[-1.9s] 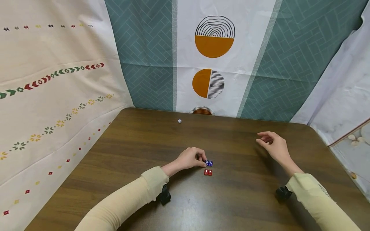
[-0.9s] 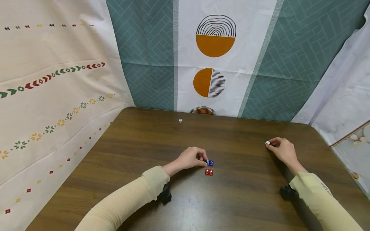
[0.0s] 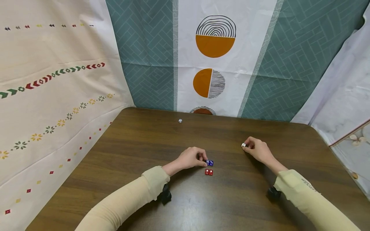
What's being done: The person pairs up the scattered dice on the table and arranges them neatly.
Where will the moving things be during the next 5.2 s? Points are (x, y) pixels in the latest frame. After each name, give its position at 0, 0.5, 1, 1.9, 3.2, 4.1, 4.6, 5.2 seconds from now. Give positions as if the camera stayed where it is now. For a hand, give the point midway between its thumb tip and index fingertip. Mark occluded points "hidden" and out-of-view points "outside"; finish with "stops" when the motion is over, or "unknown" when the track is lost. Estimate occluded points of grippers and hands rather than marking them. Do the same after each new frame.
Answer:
white die: (243, 145) (225, 148) (216, 151) (212, 153) stops
right hand: (243, 147) (224, 150) (215, 153) (211, 155) stops

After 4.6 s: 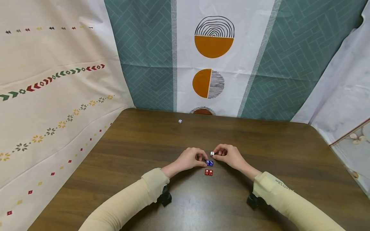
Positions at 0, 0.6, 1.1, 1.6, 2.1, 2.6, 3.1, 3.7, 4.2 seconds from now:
white die with blue pips: (180, 121) (180, 121) (180, 121) (180, 121) (180, 121) (181, 122) (182, 127) (195, 141) (202, 150)
left hand: (206, 163) (205, 164) (195, 149) (179, 122) (177, 119) (180, 123) (180, 129) (194, 143) (201, 151)

